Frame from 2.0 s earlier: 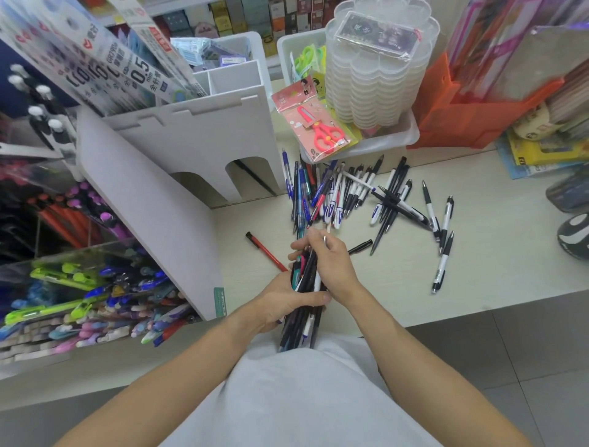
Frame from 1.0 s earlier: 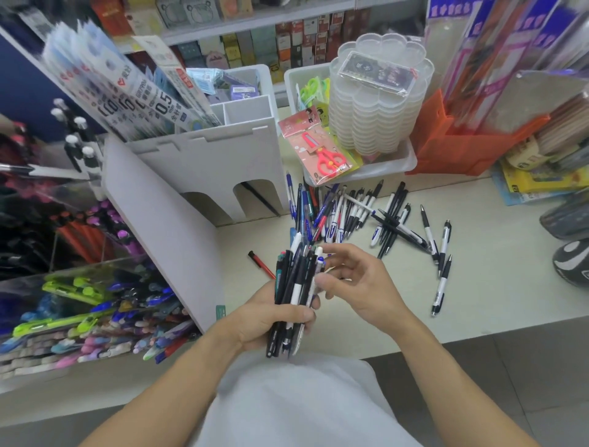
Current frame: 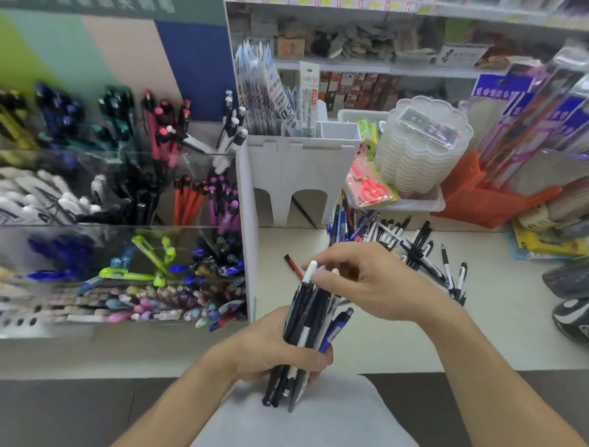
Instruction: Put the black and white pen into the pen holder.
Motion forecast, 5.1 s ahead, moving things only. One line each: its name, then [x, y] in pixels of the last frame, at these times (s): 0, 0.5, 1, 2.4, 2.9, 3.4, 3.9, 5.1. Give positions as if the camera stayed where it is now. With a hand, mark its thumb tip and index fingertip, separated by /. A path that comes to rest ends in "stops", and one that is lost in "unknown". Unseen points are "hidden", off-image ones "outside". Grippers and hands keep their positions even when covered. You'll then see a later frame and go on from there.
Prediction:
bundle of assorted pens: [300, 339] [269, 338] [225, 319] outside outside outside [103, 353] [141, 354]
black and white pen: [304, 336] [321, 269] [300, 284] outside outside [5, 273] [158, 289] [193, 293]
white pens with blue markings: [309, 275] [327, 245] [316, 256] [110, 229] [77, 153] [99, 195] stops
teal and black pens: hidden hidden [228, 285] outside outside outside [103, 318] [148, 326]
bunch of slim black pens: hidden hidden hidden outside outside outside [86, 360] [125, 362]
light blue pens: hidden hidden hidden outside outside outside [83, 269] [135, 271]
left hand: [327, 360]/[328, 339] [297, 354]/[293, 342] [251, 323]/[268, 307] outside outside outside/[19, 308] [130, 347]/[155, 329] [169, 359]/[186, 335]
right hand: [313, 271]/[304, 272] [363, 218]/[356, 217] [348, 237]/[342, 236] [56, 194]/[58, 193] [37, 117]/[28, 111] [17, 254]/[33, 216] [134, 296]/[143, 302] [157, 307]/[164, 287]

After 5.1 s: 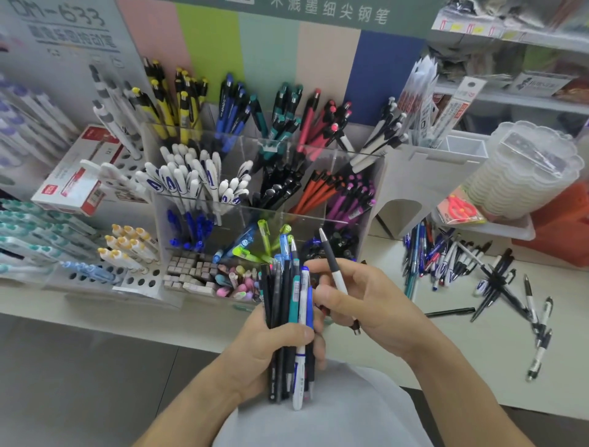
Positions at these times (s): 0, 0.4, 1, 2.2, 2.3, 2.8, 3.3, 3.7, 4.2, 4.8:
bundle of assorted pens: [289, 327] [286, 313] [301, 321] [285, 320] [286, 321] [274, 311] [264, 305] [262, 298] [272, 298] [303, 314]
black and white pen: [338, 279] [308, 313] [322, 344] [300, 331] [303, 331] [288, 328] [282, 316] [281, 308] [292, 304] [328, 326]
teal and black pens: [294, 302] [290, 292] [328, 286] [339, 283] [331, 289] [326, 271] [270, 114] [270, 111] [275, 121] [279, 117]
bunch of slim black pens: [275, 332] [276, 319] [292, 326] [276, 322] [278, 323] [268, 316] [254, 311] [252, 304] [260, 302] [288, 317]
light blue pens: [285, 251] [266, 246] [297, 250] [277, 247] [284, 247] [277, 233] [250, 228] [249, 223] [258, 222] [297, 232]
left hand: [321, 336]/[324, 317] [314, 299]/[309, 284] [336, 326]/[326, 305] [309, 298]/[318, 298] [327, 314]/[326, 305] [312, 307]/[316, 293] [296, 282]/[292, 283] [291, 275]/[291, 277] [299, 272]/[302, 257] [324, 303]/[339, 292]
right hand: [310, 286]/[303, 270] [303, 314]/[311, 321] [341, 248]/[341, 251] [351, 224]/[338, 249] [341, 229]/[326, 255] [330, 230]/[332, 235] [261, 89]/[275, 83] [266, 81]/[277, 88] [274, 123]/[284, 92] [294, 265]/[299, 256]

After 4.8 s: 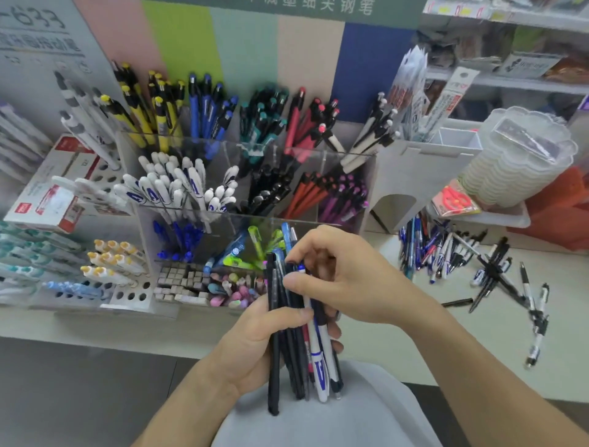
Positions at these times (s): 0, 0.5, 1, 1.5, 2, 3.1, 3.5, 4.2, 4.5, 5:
bundle of assorted pens: [298, 327] [306, 335] [297, 330] [283, 311] [285, 313] [289, 322] [286, 322] [288, 318] [275, 315] [269, 311]
black and white pen: [325, 339] [332, 344] [321, 339] [316, 330] hidden hidden hidden hidden [294, 362] hidden
bunch of slim black pens: [283, 332] [289, 330] [347, 272] [311, 306] [309, 323] [312, 301] [307, 298] [333, 322] [344, 313] [324, 318]
light blue pens: [288, 241] [307, 325] [295, 311] [258, 260] [262, 259] [264, 256] [262, 262] [277, 299] [262, 287] [256, 280]
left hand: [320, 315]/[335, 302] [329, 300]/[339, 304] [315, 293]/[331, 305] [306, 283]/[307, 275] [315, 296]/[313, 287] [287, 285]/[319, 290] [282, 290]/[318, 287] [315, 299]/[321, 299] [307, 299]/[302, 306] [309, 307]/[297, 290]
right hand: [287, 276]/[292, 266] [297, 275]/[290, 266] [391, 224]/[381, 222] [344, 331]/[356, 329] [293, 352]/[312, 314] [286, 347]/[308, 343] [290, 337]/[307, 343] [320, 323]/[316, 342] [332, 309]/[321, 338] [321, 311]/[310, 351]

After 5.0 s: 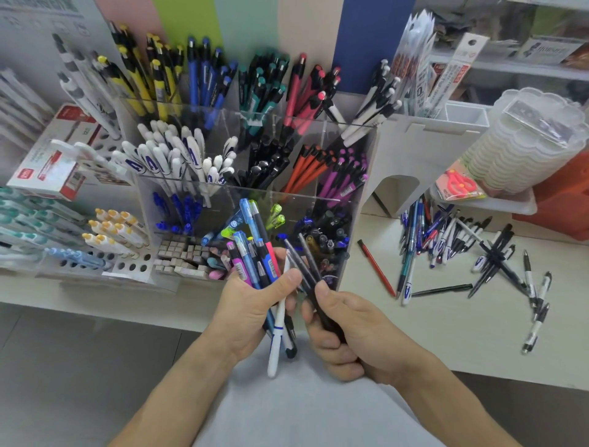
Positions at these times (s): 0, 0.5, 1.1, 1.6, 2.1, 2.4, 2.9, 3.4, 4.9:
bundle of assorted pens: [264, 281] [227, 250] [217, 239] [246, 267] [288, 294] [297, 301] [297, 300] [235, 291] [213, 298]
bunch of slim black pens: [318, 288] [296, 262] [272, 131] [251, 161] [262, 164] stops
light blue pens: [252, 251] [204, 232] [193, 222] [234, 246] [286, 262] [323, 200] [325, 272] [291, 151] [226, 222]
pink and black pens: [271, 253] [215, 220] hidden hidden [301, 266] [318, 265] [271, 272] [228, 278] [204, 272]
left hand: [303, 277]/[293, 263] [267, 230]/[260, 230] [242, 220]/[243, 218] [275, 254]/[274, 257] [321, 294]/[324, 289] [333, 298]/[335, 291] [328, 294]/[318, 288] [272, 279]/[259, 290] [235, 278]/[248, 274]
right hand: [315, 281]/[303, 319] [315, 253]/[304, 258] [272, 111]/[271, 111] [251, 164]/[240, 142] [283, 204]/[277, 189] [343, 132]/[337, 119] [292, 241]/[289, 233] [343, 118]/[338, 112] [227, 244]/[229, 224]

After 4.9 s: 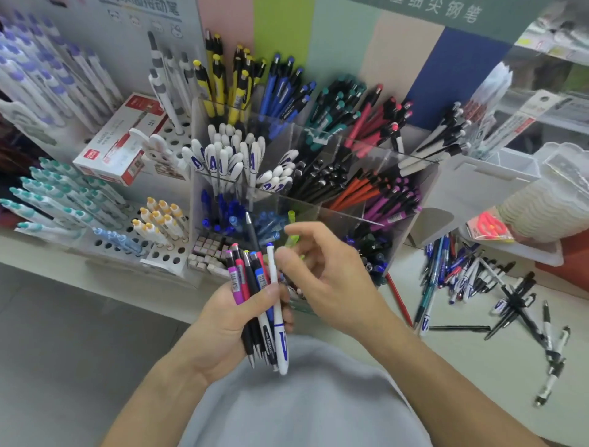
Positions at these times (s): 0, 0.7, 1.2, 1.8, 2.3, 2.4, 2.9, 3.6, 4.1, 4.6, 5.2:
bundle of assorted pens: [260, 304] [317, 329] [319, 334] [315, 326] [319, 327] [318, 326] [316, 319] [323, 334] [326, 327] [318, 311] [296, 278]
pink and black pens: [253, 277] [323, 299] [358, 264] [360, 260] [361, 254] [363, 248] [364, 260] [363, 264] [367, 271] [426, 236] [380, 280]
left hand: [287, 288]/[291, 284] [340, 319]/[356, 314] [346, 326]/[349, 328] [336, 316]/[353, 313] [351, 326]/[356, 328] [350, 324]/[354, 327] [339, 308]/[354, 302] [351, 322]/[354, 327] [343, 326]/[350, 335] [332, 317]/[335, 322] [330, 284]/[330, 290]
right hand: [280, 253]/[282, 233] [331, 276]/[328, 261] [326, 280]/[324, 260] [331, 281]/[333, 271] [330, 268]/[325, 265] [329, 269]/[332, 262] [332, 274]/[343, 272] [332, 277]/[334, 281] [355, 252]/[359, 264] [454, 207]/[440, 222] [417, 269]/[401, 278]

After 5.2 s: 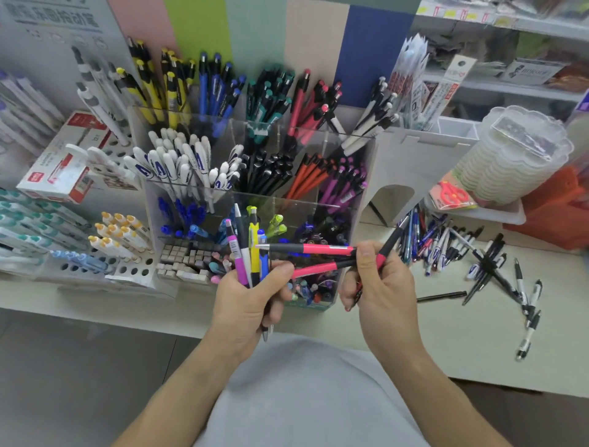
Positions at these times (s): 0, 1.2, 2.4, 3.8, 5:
bundle of assorted pens: [252, 267] [266, 271] [221, 215] [256, 201] [278, 217]
pink and black pens: [336, 258] [322, 258] [306, 233] [304, 106] [299, 104]
left hand: [286, 268]/[288, 274] [303, 265]/[298, 279] [269, 208]/[256, 241] [294, 194]/[281, 228] [306, 211]/[308, 235]
right hand: [368, 241]/[355, 253] [304, 257]/[306, 263] [319, 226]/[315, 232] [321, 119]/[338, 72] [310, 100]/[325, 70]

